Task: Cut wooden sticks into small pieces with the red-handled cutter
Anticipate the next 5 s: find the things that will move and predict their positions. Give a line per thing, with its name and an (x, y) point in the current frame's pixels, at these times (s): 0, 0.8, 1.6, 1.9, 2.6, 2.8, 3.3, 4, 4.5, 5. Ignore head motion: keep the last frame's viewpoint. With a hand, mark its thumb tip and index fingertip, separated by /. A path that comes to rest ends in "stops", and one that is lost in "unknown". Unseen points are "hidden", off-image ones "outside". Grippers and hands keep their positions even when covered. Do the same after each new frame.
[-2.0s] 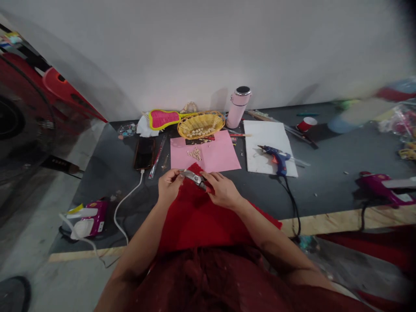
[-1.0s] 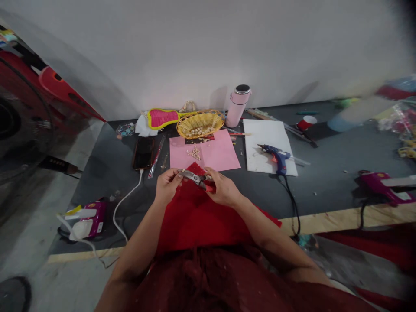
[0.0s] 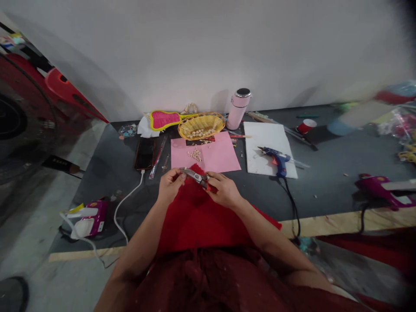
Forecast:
red-handled cutter: (201, 180) (200, 180) (210, 173) (201, 177) (199, 179) (199, 179) (198, 180) stops
left hand: (185, 175)/(186, 174) (186, 174)/(182, 165) (185, 173)/(183, 169) (186, 174)/(183, 171) (187, 174)/(184, 172) (187, 174)/(184, 172) (187, 174)/(186, 174) stops
right hand: (208, 188)/(207, 186) (208, 187)/(204, 185) (208, 184)/(203, 176) (205, 188)/(203, 182) (204, 189)/(201, 183) (204, 189)/(202, 184) (205, 191)/(203, 184) (204, 191)/(202, 173) (207, 192)/(204, 177) (208, 192)/(204, 178)

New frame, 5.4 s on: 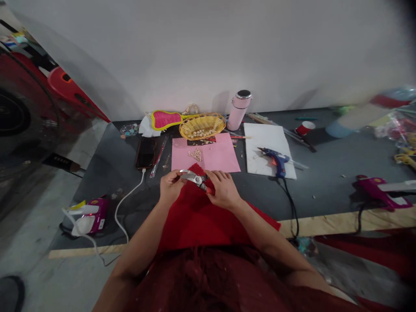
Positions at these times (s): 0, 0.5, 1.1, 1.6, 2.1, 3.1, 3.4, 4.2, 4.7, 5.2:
red-handled cutter: (200, 181) (200, 181) (201, 183) (202, 182) (200, 182) (204, 177) (209, 171) (202, 177) stops
small wooden stick: (182, 173) (184, 173) (185, 174) (185, 173) (184, 174) (186, 171) (188, 173) (175, 202) stops
left hand: (188, 177)/(188, 176) (188, 177)/(188, 177) (188, 177)/(188, 177) (189, 176)/(189, 175) (186, 176)/(187, 179) (188, 174)/(189, 172) (190, 176)/(191, 171) (175, 204)/(179, 199) stops
right hand: (209, 190)/(204, 171) (208, 190)/(204, 170) (208, 191)/(204, 177) (208, 190)/(204, 176) (208, 191)/(203, 173) (210, 185)/(207, 170) (215, 179)/(214, 165) (210, 184)/(208, 171) stops

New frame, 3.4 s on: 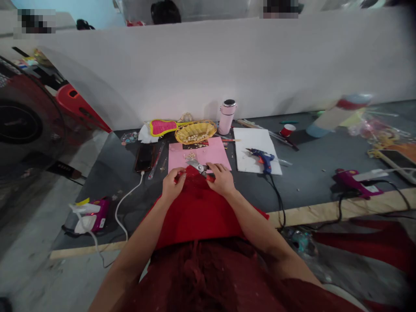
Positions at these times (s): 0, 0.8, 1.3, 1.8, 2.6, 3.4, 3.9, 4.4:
red-handled cutter: (202, 170) (196, 176) (197, 175) (197, 176) (197, 173) (197, 176) (200, 178) (201, 180)
small wooden stick: (183, 172) (171, 199) (172, 197) (172, 198) (177, 173) (180, 173) (183, 171) (185, 173)
left hand: (184, 175)/(185, 170) (172, 200)/(175, 196) (172, 199)/(175, 195) (172, 200)/(175, 196) (179, 175)/(178, 168) (182, 172)/(184, 174) (186, 173)/(187, 172) (188, 174)/(188, 173)
right hand: (208, 177)/(206, 164) (203, 182)/(201, 170) (202, 182)/(201, 170) (202, 181)/(200, 170) (203, 180)/(201, 167) (201, 184)/(199, 170) (207, 184)/(203, 171) (207, 186)/(204, 173)

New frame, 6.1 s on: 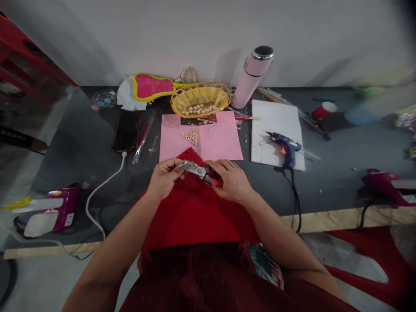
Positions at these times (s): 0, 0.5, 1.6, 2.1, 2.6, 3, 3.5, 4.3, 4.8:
red-handled cutter: (203, 173) (203, 173) (215, 158) (234, 161) (236, 160) (218, 160) (213, 154) (205, 166) (205, 167)
small wooden stick: (181, 166) (182, 164) hidden hidden hidden hidden hidden (185, 157) (185, 161)
left hand: (186, 167)/(186, 167) (187, 166)/(185, 168) (212, 198)/(216, 189) (214, 182)/(217, 177) (220, 184)/(221, 178) (239, 235)/(250, 216) (222, 210)/(230, 208) (190, 160)/(187, 160) (190, 161)/(189, 162)
right hand: (210, 182)/(206, 163) (212, 182)/(206, 167) (216, 171)/(217, 154) (233, 177)/(231, 160) (233, 177)/(230, 161) (215, 179)/(212, 161) (213, 169)/(213, 148) (215, 173)/(215, 171) (216, 175)/(211, 171)

